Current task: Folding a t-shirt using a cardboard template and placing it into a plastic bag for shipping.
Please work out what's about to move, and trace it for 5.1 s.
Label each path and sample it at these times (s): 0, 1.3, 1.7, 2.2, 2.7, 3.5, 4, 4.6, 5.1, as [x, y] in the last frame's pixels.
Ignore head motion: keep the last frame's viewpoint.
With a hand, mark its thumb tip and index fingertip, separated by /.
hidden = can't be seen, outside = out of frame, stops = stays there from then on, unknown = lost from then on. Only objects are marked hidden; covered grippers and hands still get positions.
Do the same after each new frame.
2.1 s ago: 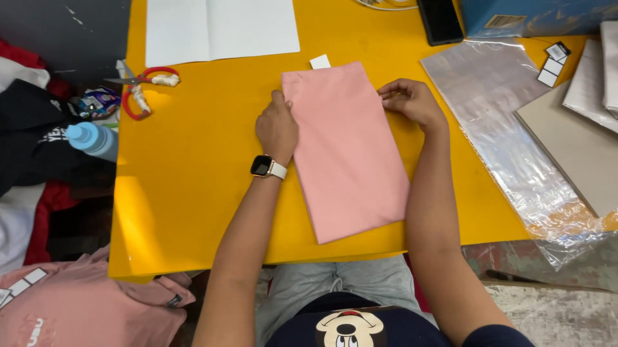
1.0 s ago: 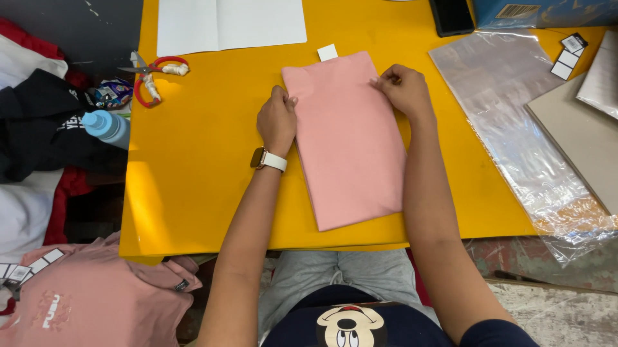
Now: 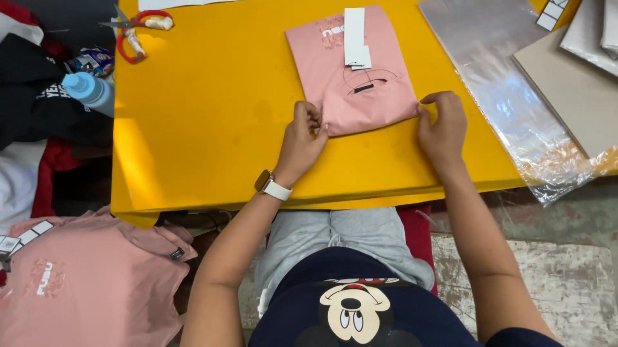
left hand: [323, 127]/[313, 113] [351, 124]/[350, 128] [366, 161]/[372, 150] [409, 125]/[396, 117] [417, 127]/[406, 113] [331, 150]/[325, 134] [320, 153]/[311, 136] [323, 145]/[325, 148] [317, 157]/[316, 131]
right hand: [417, 112]/[423, 108] [342, 131]/[343, 126] [399, 113]/[402, 105] [402, 110]/[403, 100] [418, 120]/[416, 118] [412, 127]/[410, 129] [394, 140]/[390, 135] [329, 149]/[330, 132] [413, 125]/[412, 121]

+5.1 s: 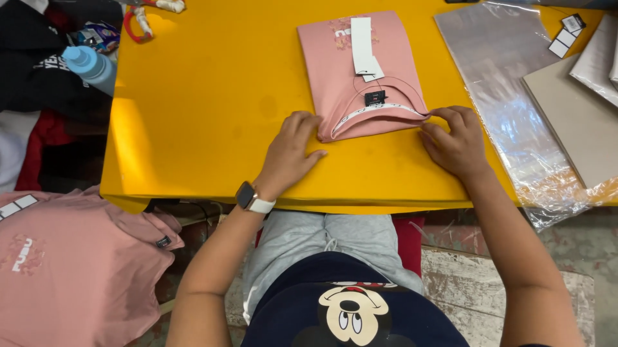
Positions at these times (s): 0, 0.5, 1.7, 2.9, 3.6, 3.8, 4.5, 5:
folded pink t-shirt with tags: [361, 77] [360, 74] [386, 96] [387, 94] [453, 129] [443, 133] [522, 138] [403, 133]
white tissue paper sheet: outside outside outside outside outside outside [323, 37] [290, 72]
left hand: [320, 152]/[322, 125] [325, 141]/[327, 136] [402, 94]/[398, 64] outside outside outside [331, 117]/[346, 103] [296, 116]/[302, 82]
right hand: [421, 129]/[420, 126] [418, 128]/[423, 116] [409, 120]/[422, 98] [414, 115]/[418, 103] [478, 160]/[478, 150] [473, 161]/[473, 150] [545, 187]/[540, 177] [448, 145]/[439, 127]

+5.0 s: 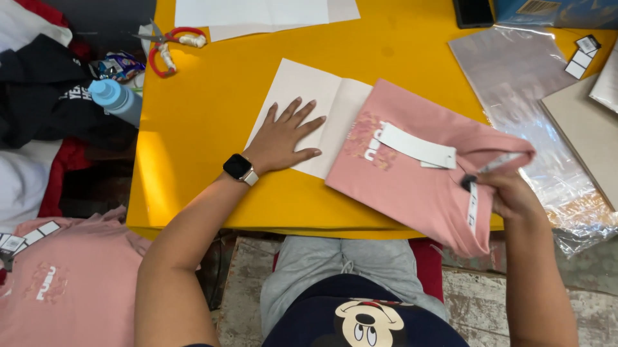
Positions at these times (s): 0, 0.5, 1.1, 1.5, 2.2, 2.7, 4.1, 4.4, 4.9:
folded pink t-shirt with tags: [425, 164] [402, 149] [400, 149] [397, 148] [387, 152] [395, 163] [388, 170] [387, 171] [391, 176]
white tissue paper sheet: [323, 123] [310, 107] [312, 105] [318, 107] [309, 112] [364, 121] [376, 133] [376, 134] [371, 140]
left hand: [320, 152]/[324, 118] [318, 153]/[324, 119] [321, 155]/[325, 118] [323, 155]/[327, 118] [268, 112]/[246, 112] [362, 172]/[364, 172] [374, 169]/[367, 152] [386, 144]/[370, 116] [371, 143]/[355, 120]
right hand: [473, 178]/[462, 159] [446, 154]/[434, 143] [446, 156]/[439, 146] [453, 150]/[451, 146] [418, 134]/[420, 124] [438, 132]/[443, 142] [392, 184]/[396, 151] [399, 161]/[394, 143] [381, 119]/[385, 98]

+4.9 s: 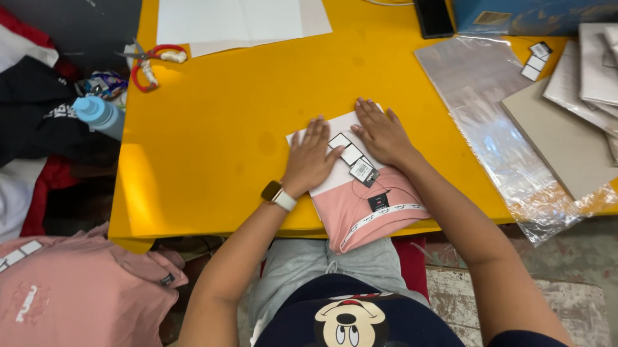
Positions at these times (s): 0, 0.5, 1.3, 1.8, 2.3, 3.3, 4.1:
clear plastic bag: [491, 125] [492, 128] [309, 27] [318, 22] [327, 39] [329, 84] [331, 128]
left hand: [343, 148]/[329, 127] [336, 164]/[323, 135] [293, 27]/[267, 12] [316, 63]/[304, 67] [313, 78]/[320, 72] [284, 145]/[289, 149] [325, 211]/[334, 196]
right hand: [353, 125]/[356, 106] [431, 70]/[432, 72] [349, 31]/[345, 36] [348, 87]/[345, 62] [373, 71]/[369, 71] [374, 153]/[364, 141] [406, 223]/[393, 176]

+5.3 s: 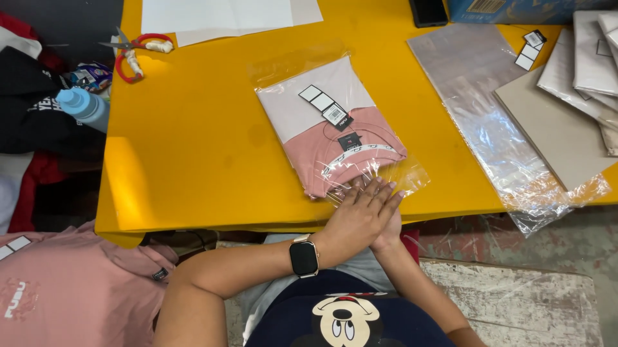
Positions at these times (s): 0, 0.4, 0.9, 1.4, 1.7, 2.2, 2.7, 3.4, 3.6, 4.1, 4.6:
folded pink t-shirt with tags: [331, 125] [327, 115] [335, 109] [329, 139] [334, 153] [338, 168] [340, 166] [289, 100] [289, 100] [301, 115] [306, 116]
white tissue paper sheet: [316, 98] [311, 87] [325, 77] [300, 148] [315, 177] [334, 199] [337, 197] [259, 94] [259, 94] [271, 102] [278, 103]
clear plastic bag: [336, 130] [332, 126] [348, 131] [356, 133] [346, 141] [342, 149] [343, 147] [313, 108] [312, 107] [319, 122] [325, 124]
left hand: [387, 215]/[403, 196] [384, 226]/[403, 208] [311, 74]/[310, 59] [284, 169]/[266, 146] [309, 178]/[304, 138] [344, 147]/[339, 111] [334, 151]/[328, 122] [339, 177]/[357, 155] [382, 168]/[387, 163] [379, 196]/[378, 187] [243, 91]/[242, 97]
right hand: [366, 193]/[374, 182] [361, 170]/[343, 158] [441, 190]/[395, 174] [532, 125]/[547, 116] [426, 135]/[424, 117] [356, 137]/[359, 106] [417, 117]/[415, 110] [410, 160]/[418, 158] [406, 162]/[416, 162] [374, 156]/[357, 144] [361, 157]/[351, 146]

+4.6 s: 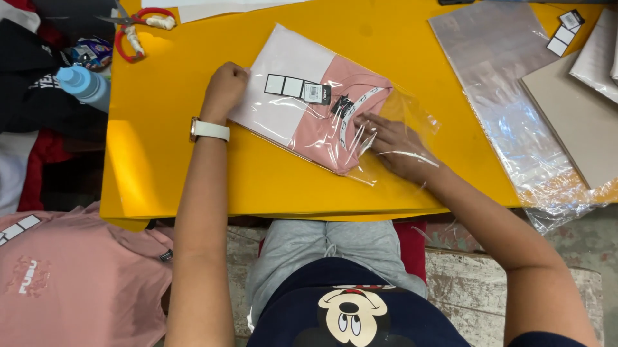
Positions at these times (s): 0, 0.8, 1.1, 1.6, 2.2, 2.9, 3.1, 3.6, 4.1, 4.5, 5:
folded pink t-shirt with tags: [311, 99] [354, 96] [348, 100] [350, 99] [347, 98] [348, 95] stops
white tissue paper sheet: [281, 85] [321, 85] [315, 85] stops
clear plastic bag: [330, 108] [304, 79] [294, 86] [293, 86] stops
left hand: [245, 71]/[244, 76] [282, 74]/[283, 64] [353, 145]/[355, 118] [352, 146]/[355, 120] [351, 146]/[356, 120] [352, 145]/[357, 121] [352, 145]/[358, 121] [393, 158]/[394, 157] [398, 152]/[400, 153] [378, 159]/[384, 153] [386, 165]/[392, 154]
right hand: [367, 146]/[357, 134] [406, 172]/[414, 163] [383, 170]/[391, 162] [396, 169]/[394, 165] [391, 169]/[392, 165] [402, 162]/[399, 162] [405, 170]/[418, 158] [400, 169]/[408, 162] [400, 167]/[403, 160] stops

